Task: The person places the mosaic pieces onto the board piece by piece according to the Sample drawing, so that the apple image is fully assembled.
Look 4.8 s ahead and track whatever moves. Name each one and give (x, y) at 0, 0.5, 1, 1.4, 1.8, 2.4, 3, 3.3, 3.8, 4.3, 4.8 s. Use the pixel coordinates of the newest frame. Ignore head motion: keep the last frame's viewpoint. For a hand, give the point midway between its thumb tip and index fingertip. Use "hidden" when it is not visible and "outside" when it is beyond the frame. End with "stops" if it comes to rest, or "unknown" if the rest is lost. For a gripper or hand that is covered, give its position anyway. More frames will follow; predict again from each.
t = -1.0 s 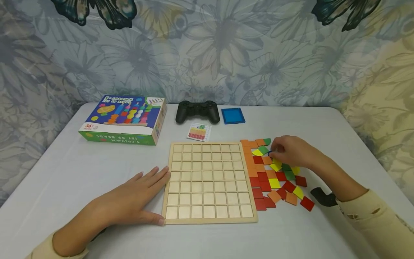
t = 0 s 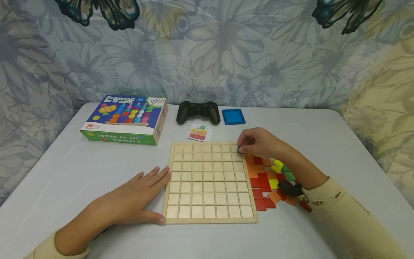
small dark blue mosaic piece: (239, 150) (205, 153) (194, 157) stops
green quarter-circle mosaic piece: (267, 142) (267, 142) (267, 142) (267, 142) (267, 142) (267, 142) (267, 141) (268, 138) (261, 128) (225, 134) (207, 148)
right hand: (245, 149) (211, 153) (199, 157) (203, 164) (202, 160) (270, 136) (272, 144) (272, 143) (266, 127) (232, 133) (215, 146)

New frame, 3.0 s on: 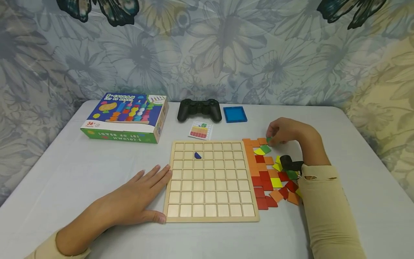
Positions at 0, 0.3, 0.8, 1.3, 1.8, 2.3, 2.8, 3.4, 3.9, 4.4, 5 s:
green quarter-circle mosaic piece: (269, 140) (270, 136) (263, 127) (226, 133) (209, 146) stops
green square mosaic piece: (266, 149) (266, 149) (266, 149) (266, 149) (266, 149) (266, 149) (265, 149) (265, 149) (266, 149) (256, 145) (221, 144)
right hand: (275, 142) (275, 141) (268, 126) (234, 131) (216, 145) (215, 147) (237, 146) (270, 153) (273, 150) (263, 144) (229, 142)

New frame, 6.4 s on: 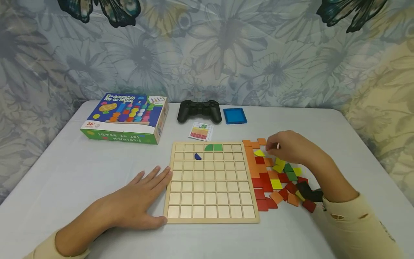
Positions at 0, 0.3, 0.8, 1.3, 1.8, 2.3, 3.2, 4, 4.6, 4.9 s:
green square mosaic piece: (292, 176) (292, 176) (291, 175) (293, 176) (293, 175) (269, 160) (213, 153) (206, 156) stops
right hand: (273, 155) (294, 173) (297, 180) (299, 178) (299, 176) (275, 160) (219, 151) (217, 158) (284, 164) (293, 169)

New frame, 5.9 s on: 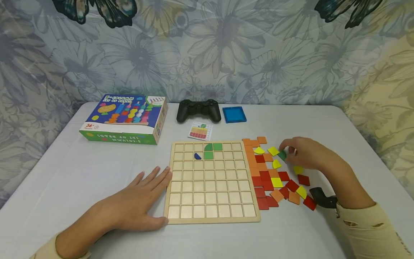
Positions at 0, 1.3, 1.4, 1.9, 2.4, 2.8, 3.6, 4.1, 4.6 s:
green quarter-circle mosaic piece: (283, 155) (255, 152) (248, 152) (220, 154) stops
right hand: (289, 157) (259, 158) (252, 157) (227, 159) (223, 158) (225, 158) (272, 150) (262, 152) (267, 153)

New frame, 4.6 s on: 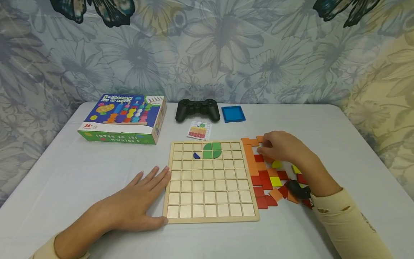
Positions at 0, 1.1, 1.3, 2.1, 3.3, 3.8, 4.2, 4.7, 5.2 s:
yellow quarter-circle mosaic piece: hidden (259, 151) (250, 148) (201, 152) (175, 167) stops
right hand: (266, 152) (262, 149) (256, 147) (208, 152) (183, 166) (218, 163) (269, 155) (282, 157) (283, 157)

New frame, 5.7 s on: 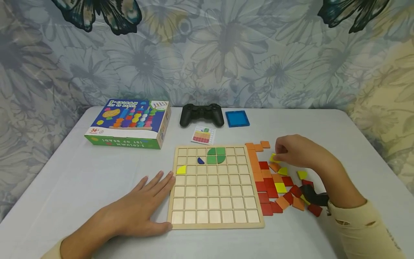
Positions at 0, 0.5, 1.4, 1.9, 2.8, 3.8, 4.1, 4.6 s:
yellow square mosaic piece: (274, 158) (255, 157) (243, 161) (239, 161) (229, 165) (216, 167) (203, 167) (190, 170)
right hand: (281, 160) (262, 159) (248, 160) (243, 162) (235, 165) (225, 166) (209, 166) (197, 169)

